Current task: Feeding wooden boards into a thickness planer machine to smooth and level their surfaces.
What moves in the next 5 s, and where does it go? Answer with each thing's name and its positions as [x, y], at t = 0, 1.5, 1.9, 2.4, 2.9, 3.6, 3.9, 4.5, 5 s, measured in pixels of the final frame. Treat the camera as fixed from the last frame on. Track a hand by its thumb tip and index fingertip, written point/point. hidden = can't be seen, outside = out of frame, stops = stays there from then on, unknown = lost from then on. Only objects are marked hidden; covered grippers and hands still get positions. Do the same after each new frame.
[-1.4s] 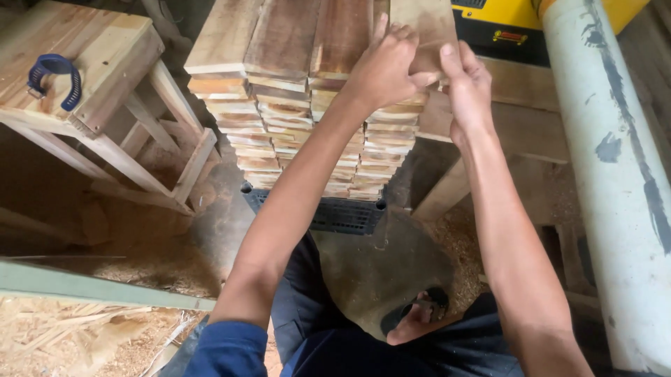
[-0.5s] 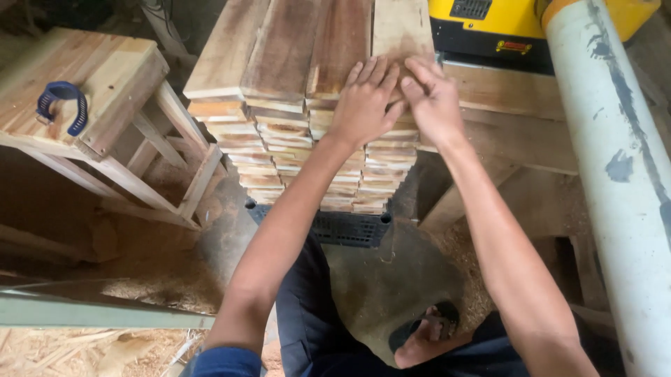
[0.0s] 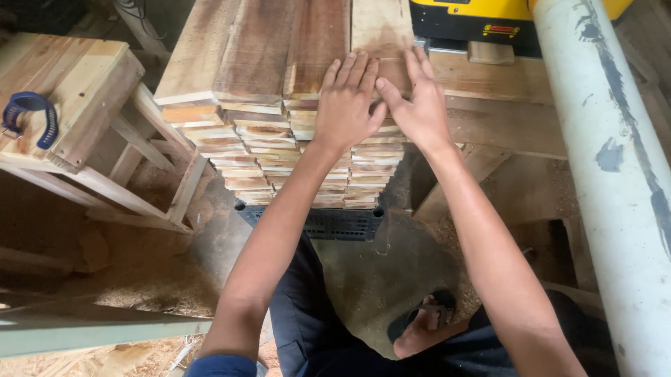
grey-beige board with yellow streak: [491, 52] [501, 67] [492, 76] [480, 105] [484, 41] [379, 34] [392, 27] [389, 28] [384, 36]
left hand: [384, 98]/[375, 60] [516, 111]/[473, 56] [486, 98]/[467, 76] [476, 136]/[453, 115] [476, 86]/[437, 44] [393, 54]/[366, 52] [395, 50]/[384, 40] [376, 56]/[379, 43] [373, 54]/[373, 48]
right hand: [379, 80]/[407, 46] [488, 102]/[535, 78] [499, 115]/[516, 104] [491, 143]/[489, 140] [498, 93]/[482, 87] [381, 70]/[427, 52] [392, 63]/[433, 43] [389, 73]/[432, 42] [382, 76]/[424, 40]

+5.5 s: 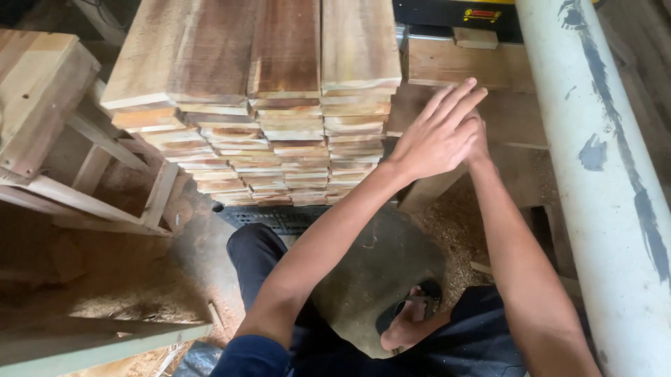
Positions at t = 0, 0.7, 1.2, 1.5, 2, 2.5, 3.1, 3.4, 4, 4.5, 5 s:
wide orange-yellow board: [475, 38] [475, 38] [479, 46] [483, 48] [480, 63] [472, 88] [470, 66] [448, 45] [253, 26] [291, 24] [299, 22]
left hand: [479, 135]/[474, 126] [471, 109]/[441, 49] [487, 99]/[445, 44] [489, 101]/[458, 50] [483, 120]/[457, 70] [457, 117]/[449, 119] [456, 90]/[453, 105] [439, 37]/[444, 48] [243, 41]/[254, 48] [277, 46]/[275, 66] [278, 35]/[274, 55]
right hand: [439, 112]/[458, 85] [464, 82]/[517, 60] [486, 62]/[526, 55] [480, 70]/[505, 61] [473, 89]/[489, 78] [465, 117]/[479, 109] [476, 96]/[483, 79] [460, 45]/[456, 25] [288, 81]/[314, 15] [303, 101]/[317, 39] [306, 95]/[318, 48]

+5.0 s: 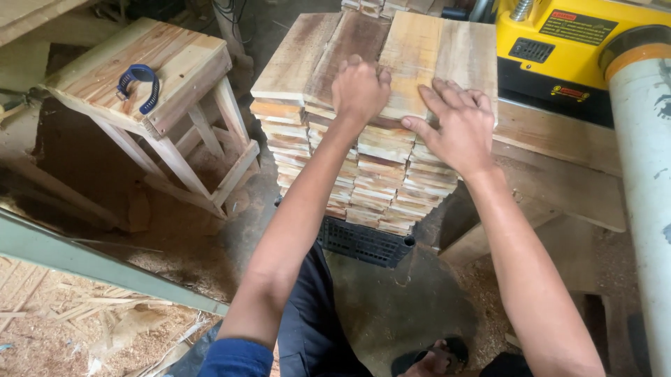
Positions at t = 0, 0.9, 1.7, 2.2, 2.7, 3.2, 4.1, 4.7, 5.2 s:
pinkish pale board: hidden [560, 120] [560, 120] [558, 126] [555, 145] [568, 124] [343, 46] [340, 65] [340, 65]
left hand: [384, 72]/[375, 86] [501, 165]/[493, 156] [546, 161]/[521, 123] [549, 188]/[536, 129] [542, 196]/[528, 155] [559, 177]/[559, 121] [344, 96]/[318, 52] [357, 120]/[376, 88] [478, 272]/[475, 279]
right hand: [401, 120]/[420, 87] [496, 151]/[535, 118] [536, 163]/[591, 163] [531, 172]/[587, 164] [578, 179]/[564, 187] [584, 159]/[559, 166] [332, 86]/[365, 71] [370, 120]/[377, 93] [496, 260]/[497, 254]

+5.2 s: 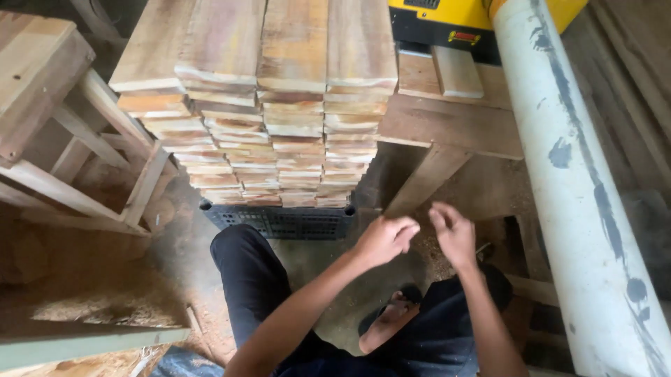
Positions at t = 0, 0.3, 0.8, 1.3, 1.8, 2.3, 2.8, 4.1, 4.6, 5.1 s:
grey-white board: [458, 71] [458, 71] [458, 71] [455, 74] [457, 81] [457, 84] [458, 94] [475, 102] [350, 71] [212, 37]
left hand: [417, 229]/[416, 236] [404, 216]/[401, 251] [453, 139]/[434, 108] [471, 129]/[443, 74] [460, 129]/[448, 82] [454, 128]/[444, 83] [450, 135]/[444, 91] [465, 117]/[466, 102] unknown
right hand: [431, 212]/[432, 207] [438, 229]/[432, 246] [473, 113]/[495, 112] [454, 92]/[483, 84] [447, 103]/[469, 86] [443, 102]/[467, 87] [444, 109]/[468, 95] [464, 94]/[479, 80] unknown

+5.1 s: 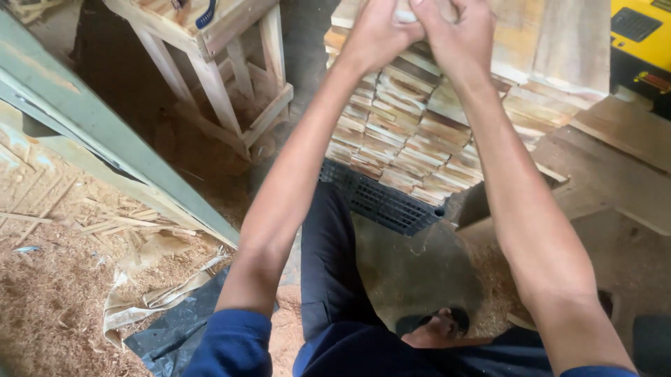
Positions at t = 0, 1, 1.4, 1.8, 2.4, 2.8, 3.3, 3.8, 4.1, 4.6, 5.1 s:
grey-white board: [425, 8] outside outside stops
cream and brown striped board: hidden [639, 117] [639, 117] [639, 117] [640, 123] [619, 128] [623, 118] outside outside outside outside
left hand: [419, 21]/[412, 1] [377, 19]/[379, 7] [555, 143]/[560, 135] [590, 191]/[591, 164] [624, 161]/[593, 156] [609, 151]/[588, 148] [587, 146]/[587, 153] [670, 56]/[663, 72] outside/[526, 3] outside outside
right hand: outside [380, 60]/[391, 16] [562, 137]/[604, 107] [585, 187]/[629, 192] [639, 153]/[622, 163] [598, 163]/[595, 168] [606, 161]/[604, 164] outside [549, 6]/[558, 16] [440, 48]/[436, 30] [474, 101]/[467, 84]

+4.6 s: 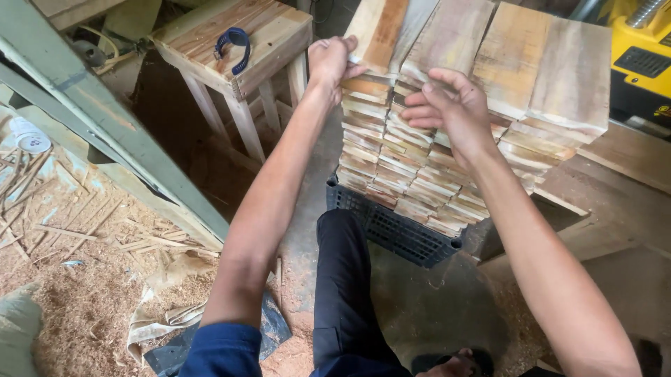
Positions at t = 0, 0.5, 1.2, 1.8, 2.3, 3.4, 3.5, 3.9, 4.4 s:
cream and brown striped board: [375, 29] [399, 24] [387, 29] stops
orange board with cream edge: hidden [662, 127] [662, 127] [654, 156] [658, 162] [650, 47] [582, 32] [452, 21] [448, 23]
left hand: [353, 38]/[356, 42] [361, 48]/[384, 31] [556, 176]/[582, 181] [646, 200]/[620, 156] [619, 210]/[630, 163] [619, 123]/[638, 62] [558, 100]/[577, 41] [452, 76]/[448, 34] [442, 85]/[441, 41]
right hand: [426, 87]/[423, 72] [462, 132]/[455, 117] [575, 203]/[571, 194] [660, 188]/outside [639, 192]/[668, 193] [635, 108]/[658, 86] [566, 89]/[595, 61] [449, 58]/[456, 40] [445, 68]/[447, 53]

